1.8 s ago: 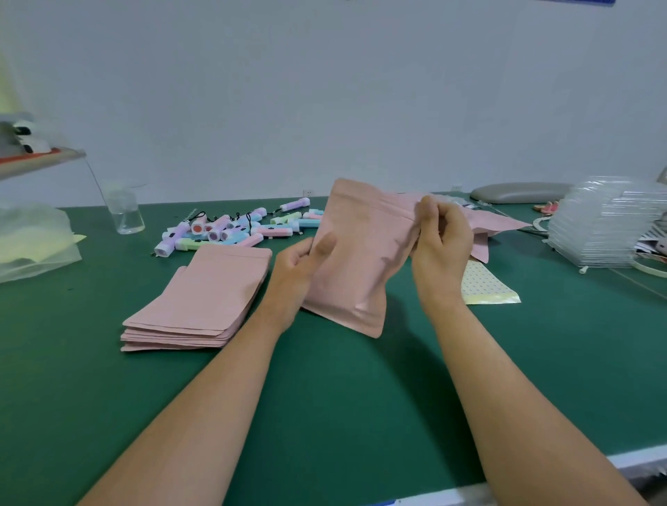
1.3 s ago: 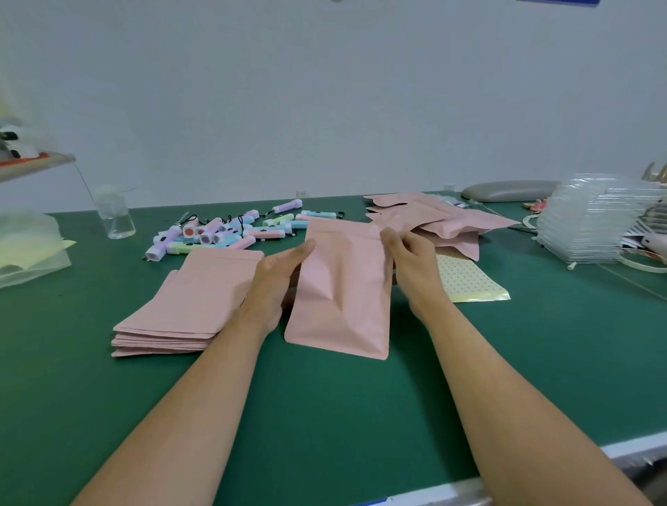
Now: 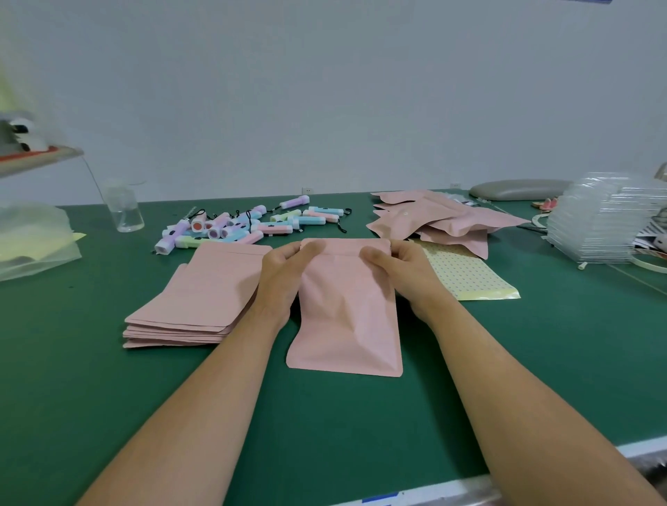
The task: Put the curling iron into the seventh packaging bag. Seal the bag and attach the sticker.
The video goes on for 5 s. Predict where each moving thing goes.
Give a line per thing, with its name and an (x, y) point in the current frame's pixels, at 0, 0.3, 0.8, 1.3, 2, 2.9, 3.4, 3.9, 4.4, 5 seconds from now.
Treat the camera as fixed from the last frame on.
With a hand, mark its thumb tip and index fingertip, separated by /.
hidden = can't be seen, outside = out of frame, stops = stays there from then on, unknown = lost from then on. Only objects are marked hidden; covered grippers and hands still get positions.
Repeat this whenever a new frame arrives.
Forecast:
pink zip pouch: (346, 307) (344, 309) (344, 322) (354, 292) (348, 279) (321, 271) stops
yellow sticker sheet: (466, 272) (466, 272) (466, 272) (466, 272) (440, 269) (408, 260) (385, 261) (384, 261) (381, 262) (380, 265)
left hand: (327, 246)/(325, 258) (334, 257)/(312, 240) (347, 266)/(329, 244) (347, 268)/(344, 271) (351, 276)/(333, 276) (337, 272)/(325, 253) (345, 263)/(353, 275) (347, 259)/(354, 270) (350, 263)/(359, 273) (350, 264)/(356, 272)
right hand: (364, 252)/(361, 260) (359, 254)/(358, 258) (349, 268)/(362, 241) (371, 243)/(387, 228) (457, 245)/(460, 256) (394, 272)/(403, 256) (374, 264)/(376, 256) (360, 271)/(360, 266) (363, 271)/(365, 271) (370, 269)/(367, 276)

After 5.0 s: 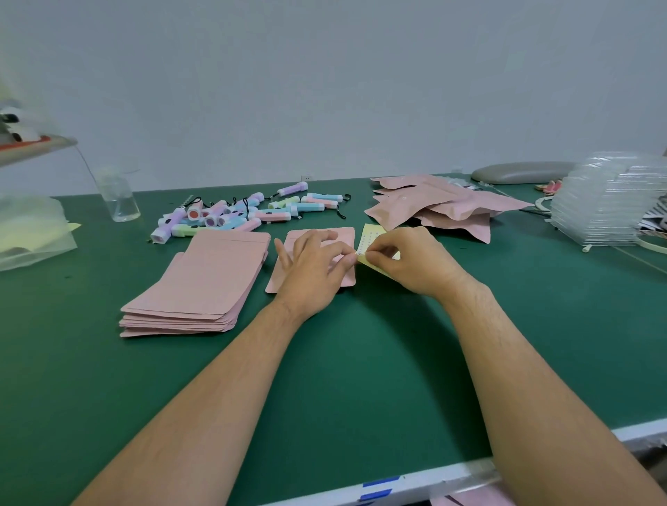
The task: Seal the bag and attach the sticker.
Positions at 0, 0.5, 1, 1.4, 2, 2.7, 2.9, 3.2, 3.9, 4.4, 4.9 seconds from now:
pink zip pouch: (316, 258) (316, 258) (316, 258) (316, 258) (316, 258) (319, 256) (326, 257) (331, 261) (332, 260) (318, 199) (317, 194)
yellow sticker sheet: (379, 248) (399, 255) (430, 257) stops
small round sticker: hidden hidden hidden hidden hidden (347, 237) (339, 260) (337, 254) (333, 238) (329, 227) (330, 208)
left hand: (349, 250)/(356, 258) (355, 241)/(349, 258) (351, 234)/(356, 233) (340, 227)/(343, 226) (332, 219)/(328, 218) (353, 260)/(290, 230) (363, 280)/(294, 219) (369, 294)/(313, 232) (372, 292)/(299, 239) (362, 246)/(275, 172) (341, 231)/(326, 221)
right hand: (369, 254)/(367, 262) (414, 250)/(410, 259) (355, 235)/(349, 242) (351, 231)/(337, 234) (343, 229)/(334, 227) (351, 231)/(347, 237) (345, 255)/(344, 266) (340, 253)/(339, 263) (362, 244)/(363, 243) (346, 230)/(350, 237) (366, 213)/(369, 219)

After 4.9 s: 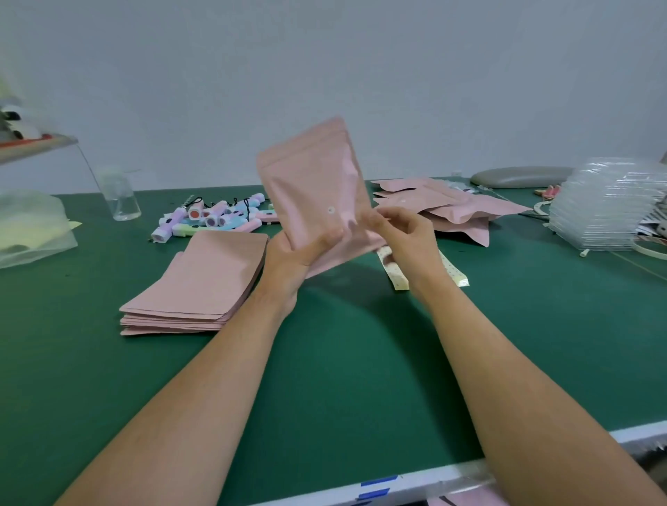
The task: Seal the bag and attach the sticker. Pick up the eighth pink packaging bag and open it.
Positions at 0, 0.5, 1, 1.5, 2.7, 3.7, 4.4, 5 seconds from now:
pink zip pouch: (319, 196) (402, 177) (418, 211) stops
small round sticker: (331, 210) (364, 210) (395, 210) (424, 210) stops
pink zip pouch: (208, 272) (208, 272) (208, 272) (204, 272) (334, 221) (349, 244) (353, 231) (349, 236)
left hand: (342, 232)/(327, 223) (320, 219)/(301, 220) (323, 236)/(322, 228) (276, 267)/(243, 233) (322, 250)/(341, 241) (342, 240)/(353, 248) (342, 249)/(356, 234) (348, 246)/(343, 262)
right hand: (366, 215)/(369, 222) (430, 202)/(417, 207) (476, 197)/(447, 217) (340, 247)/(338, 266) (375, 237)/(367, 248) (340, 250)/(349, 262) (351, 246)/(360, 264) (357, 250)/(373, 267)

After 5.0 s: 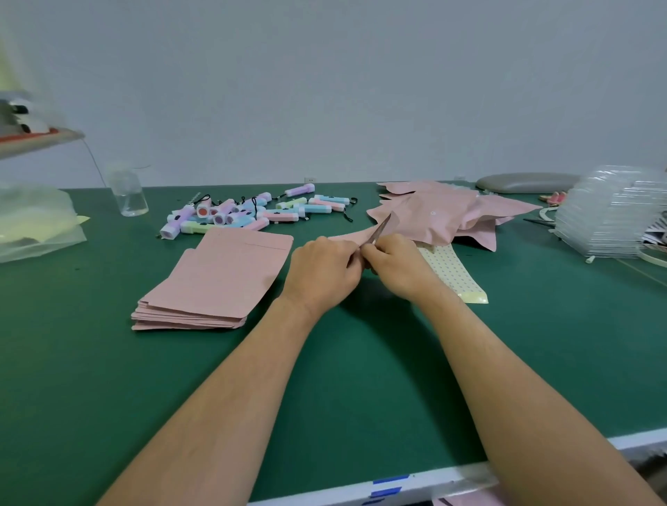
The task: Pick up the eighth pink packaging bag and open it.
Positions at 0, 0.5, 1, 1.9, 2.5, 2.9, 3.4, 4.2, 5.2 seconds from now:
pink zip pouch: (362, 237) (361, 241) (359, 245) (361, 239) (339, 244) (368, 229) (363, 232) (340, 226) (359, 223)
left hand: (358, 246)/(352, 262) (357, 258)/(366, 265) (350, 254)/(348, 273) (352, 257)/(362, 272) (315, 243)/(327, 256) (347, 250)/(355, 235) (342, 243)/(347, 218) (317, 256)/(309, 224) (332, 243)/(340, 197)
right hand: (366, 251)/(383, 268) (363, 254)/(382, 271) (359, 258)/(376, 277) (360, 259)/(368, 283) (347, 265)/(359, 289) (358, 238)/(362, 266) (362, 243)/(368, 264) (346, 241)/(372, 253) (381, 247)/(384, 247)

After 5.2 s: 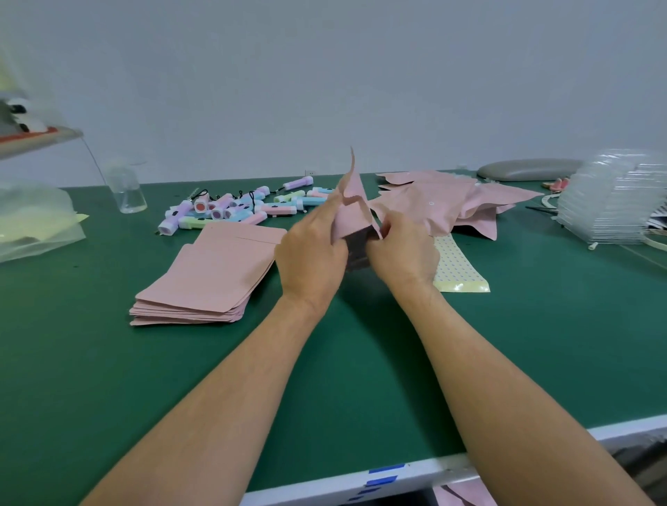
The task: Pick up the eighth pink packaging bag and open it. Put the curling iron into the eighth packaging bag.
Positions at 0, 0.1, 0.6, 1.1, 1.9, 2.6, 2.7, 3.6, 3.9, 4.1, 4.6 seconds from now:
pink zip pouch: (354, 214) (364, 212) (352, 214) (343, 225) (346, 228) (359, 212) (364, 207) (360, 211) (362, 225) (330, 239) (348, 248)
pink mini curling iron with black cord: hidden hidden hidden hidden hidden hidden hidden hidden (289, 172) (283, 186) (340, 204)
left hand: (328, 235)/(335, 188) (342, 245)/(343, 194) (333, 251)/(330, 195) (312, 249)/(315, 207) (356, 237)/(319, 205) (292, 200)/(296, 190) (291, 222)/(286, 203) (287, 214)/(292, 221) (288, 185)/(281, 186) (289, 199)/(282, 202) (334, 211)/(333, 224)
right hand: (378, 238)/(381, 239) (370, 236)/(375, 242) (375, 244)/(379, 241) (377, 247)/(381, 254) (361, 224)/(379, 231) (390, 216)/(390, 221) (392, 214)/(390, 223) (392, 221)/(391, 225) (397, 235)/(392, 227) (347, 263)/(360, 254) (358, 243)/(366, 201)

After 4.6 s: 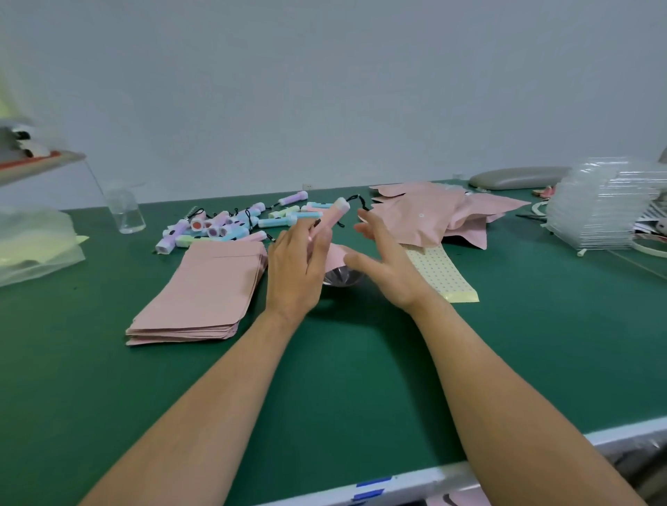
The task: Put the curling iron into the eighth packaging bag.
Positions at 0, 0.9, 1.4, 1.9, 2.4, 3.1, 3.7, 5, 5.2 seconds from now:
pink zip pouch: (338, 263) (342, 262) (335, 266) (337, 267) (334, 269) (328, 277) (328, 277) (328, 277) (342, 277)
pink mini curling iron with black cord: (328, 220) (329, 227) (314, 222) (319, 224) (330, 229) (336, 232) (342, 235) (382, 209) (399, 202)
left hand: (322, 227)/(323, 240) (321, 233)/(324, 251) (307, 225)/(319, 247) (311, 227)/(315, 256) (324, 229)/(331, 250) (333, 232)/(344, 221) (344, 238)/(352, 257) (348, 237)/(329, 209) (373, 291)/(343, 235)
right hand: (346, 258)/(354, 216) (377, 219)/(364, 239) (361, 228)/(354, 228) (381, 215)/(371, 205) (352, 225)/(346, 234) (339, 240)/(330, 246) (337, 242)/(355, 263) (406, 191)/(400, 213) (425, 191)/(415, 211)

